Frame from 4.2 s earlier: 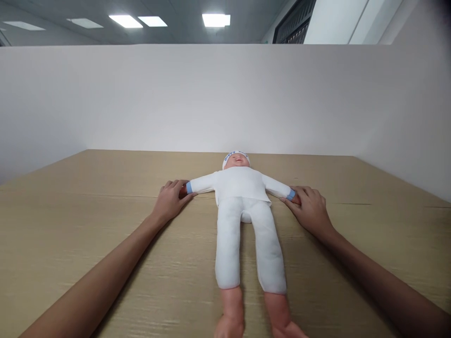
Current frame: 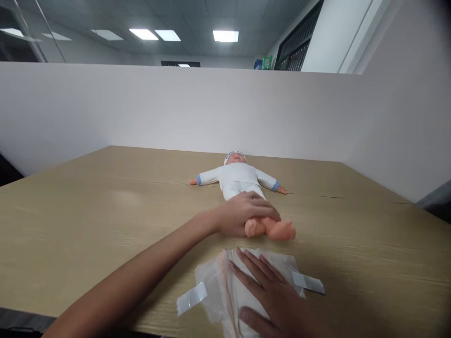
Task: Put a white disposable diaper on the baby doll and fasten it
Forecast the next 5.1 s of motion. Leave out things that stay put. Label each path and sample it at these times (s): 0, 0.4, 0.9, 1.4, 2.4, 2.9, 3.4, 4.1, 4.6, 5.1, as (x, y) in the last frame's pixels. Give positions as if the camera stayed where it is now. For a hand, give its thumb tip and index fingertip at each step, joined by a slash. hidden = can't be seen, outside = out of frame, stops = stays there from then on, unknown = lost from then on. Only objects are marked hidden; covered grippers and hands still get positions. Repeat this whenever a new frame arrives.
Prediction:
baby doll in white outfit: (240, 182) (234, 173) (228, 171) (237, 180) (237, 182) (234, 195) stops
white disposable diaper: (247, 305) (245, 258) (243, 239) (240, 219) (240, 219) (241, 208) (235, 196) (238, 213) (237, 215) (236, 210)
left hand: (263, 230)/(278, 226) (265, 177)/(269, 168) (260, 179)/(263, 169) (237, 228)/(247, 208) (229, 243)/(233, 216) (231, 200)/(226, 206) unknown
right hand: (241, 313)/(229, 266) (228, 218)/(224, 202) unknown

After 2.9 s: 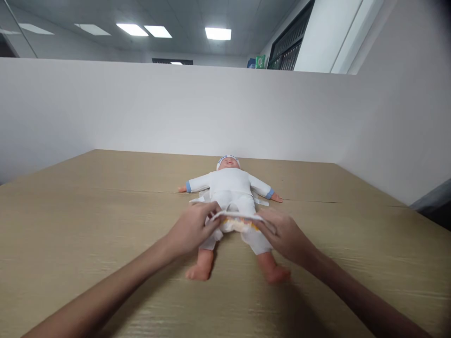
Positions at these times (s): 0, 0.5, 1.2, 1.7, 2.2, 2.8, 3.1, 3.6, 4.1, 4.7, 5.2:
baby doll in white outfit: (230, 192) (230, 192) (230, 192) (230, 192) (230, 192) (230, 192) (230, 192) (230, 192) (230, 192) (228, 204) (226, 201)
white disposable diaper: (236, 223) (230, 206) (233, 227) (232, 229) (231, 225) (224, 230) (226, 234) (232, 229) (229, 229) (230, 221) (228, 221)
right hand: (255, 221)/(254, 229) (239, 187)/(238, 196) (265, 221)/(273, 224) (268, 215)/(279, 228) (245, 213)/(240, 204) (207, 210)/(215, 211) (207, 211)/(217, 211) (218, 202)/(226, 206) (234, 259)/(235, 254) (238, 249)/(238, 250) (235, 250)/(237, 246)

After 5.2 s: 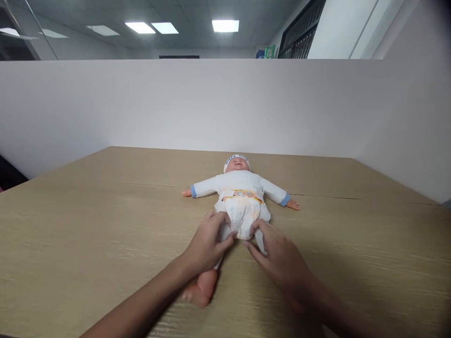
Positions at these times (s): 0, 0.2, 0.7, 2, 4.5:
baby doll in white outfit: (240, 193) (241, 194) (241, 195) (240, 196) outside
white disposable diaper: (242, 213) (242, 213) (242, 215) (243, 217) outside
left hand: (234, 234)/(232, 231) (232, 232)/(223, 223) (234, 233)/(231, 226) (235, 222)/(231, 223) outside
right hand: (250, 241)/(252, 238) (254, 240)/(258, 229) (253, 247)/(249, 241) (258, 231)/(261, 236) outside

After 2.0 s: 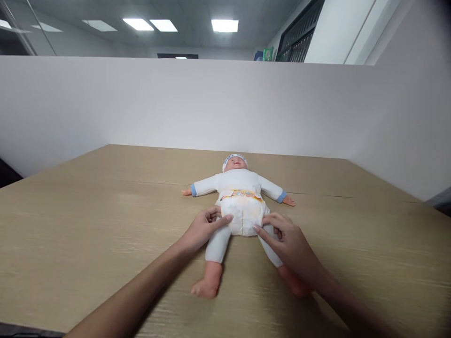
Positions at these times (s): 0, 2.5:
baby doll in white outfit: (240, 193) outside
white disposable diaper: (242, 213) outside
left hand: (235, 217)/(231, 219) outside
right hand: (257, 226)/(260, 231) outside

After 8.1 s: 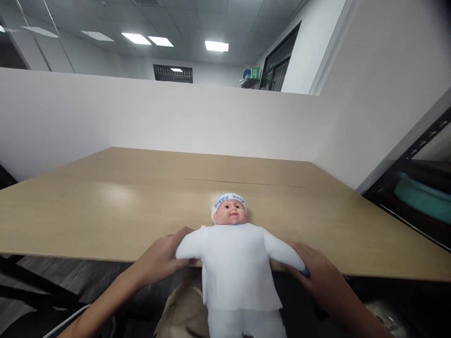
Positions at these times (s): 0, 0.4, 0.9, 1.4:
baby doll in white outfit: (241, 296) (231, 249) (227, 192) (228, 177)
left hand: (191, 259)/(198, 238) (195, 221)/(189, 215) (204, 185)/(197, 179) (201, 176)/(197, 171)
right hand: (286, 264)/(280, 250) (270, 237)/(263, 224) (252, 190)/(252, 187) (252, 181)/(255, 179)

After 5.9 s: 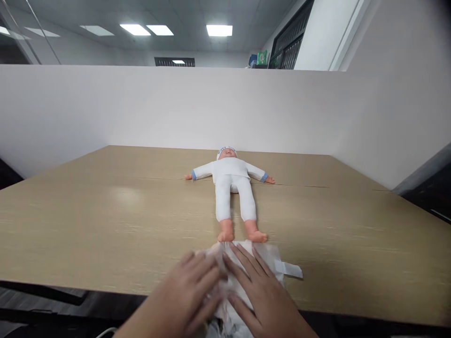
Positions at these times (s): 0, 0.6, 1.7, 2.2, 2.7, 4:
baby doll in white outfit: (231, 175) (230, 175) (222, 169) (222, 169) (222, 170) (226, 175)
white disposable diaper: (236, 286) (232, 281) hidden hidden (225, 206) (225, 201)
left hand: (215, 264)/(224, 260) (247, 226)/(254, 224) (238, 178)/(243, 167) (239, 181)/(242, 170) (238, 181)/(243, 172) (205, 214)/(219, 203)

